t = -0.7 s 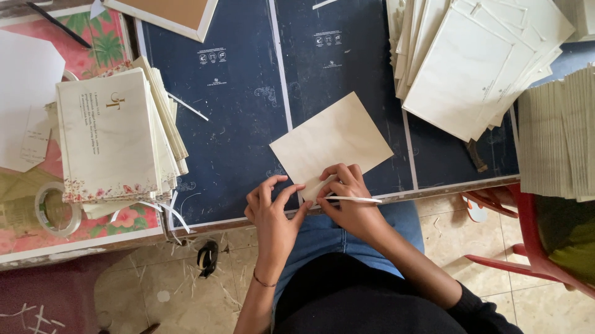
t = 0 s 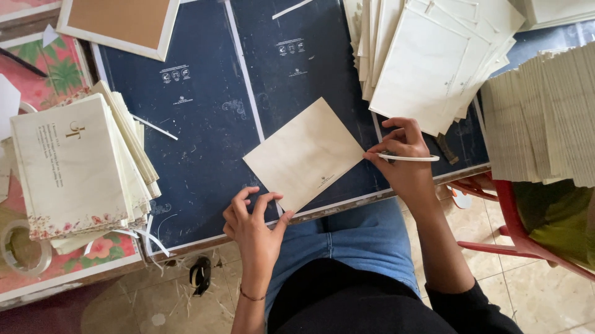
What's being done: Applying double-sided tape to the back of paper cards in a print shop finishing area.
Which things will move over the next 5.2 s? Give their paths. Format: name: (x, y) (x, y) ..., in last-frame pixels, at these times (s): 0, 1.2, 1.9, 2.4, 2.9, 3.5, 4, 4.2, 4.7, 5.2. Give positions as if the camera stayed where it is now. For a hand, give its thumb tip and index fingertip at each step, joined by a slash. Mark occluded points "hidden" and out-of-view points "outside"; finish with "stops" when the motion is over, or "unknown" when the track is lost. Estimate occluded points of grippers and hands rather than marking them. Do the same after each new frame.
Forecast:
cream paper card: (304, 156) (290, 147) (290, 146) (288, 145) (291, 146) (300, 116) (308, 114) (301, 120) (313, 135) (314, 136)
white double-sided tape roll: (407, 158) (343, 223) (347, 195) (375, 165) (387, 150) (366, 171) (354, 191) (349, 199) (347, 211) (343, 193)
left hand: (293, 215)/(279, 201) (298, 198)/(288, 191) (305, 208)/(287, 191) (308, 205)/(287, 191) (309, 201)/(289, 191) (271, 165)/(256, 157) (275, 152)/(271, 146) (302, 174)/(299, 167) (291, 178)/(283, 168) (291, 190)/(283, 168)
right hand: (365, 153)/(371, 151) (299, 221)/(295, 195) (312, 194)/(318, 193) (338, 166)/(341, 164) (352, 146)/(355, 147) (336, 154)/(339, 162) (320, 169)/(324, 173) (314, 179)/(317, 179) (306, 193)/(303, 181) (301, 184)/(308, 183)

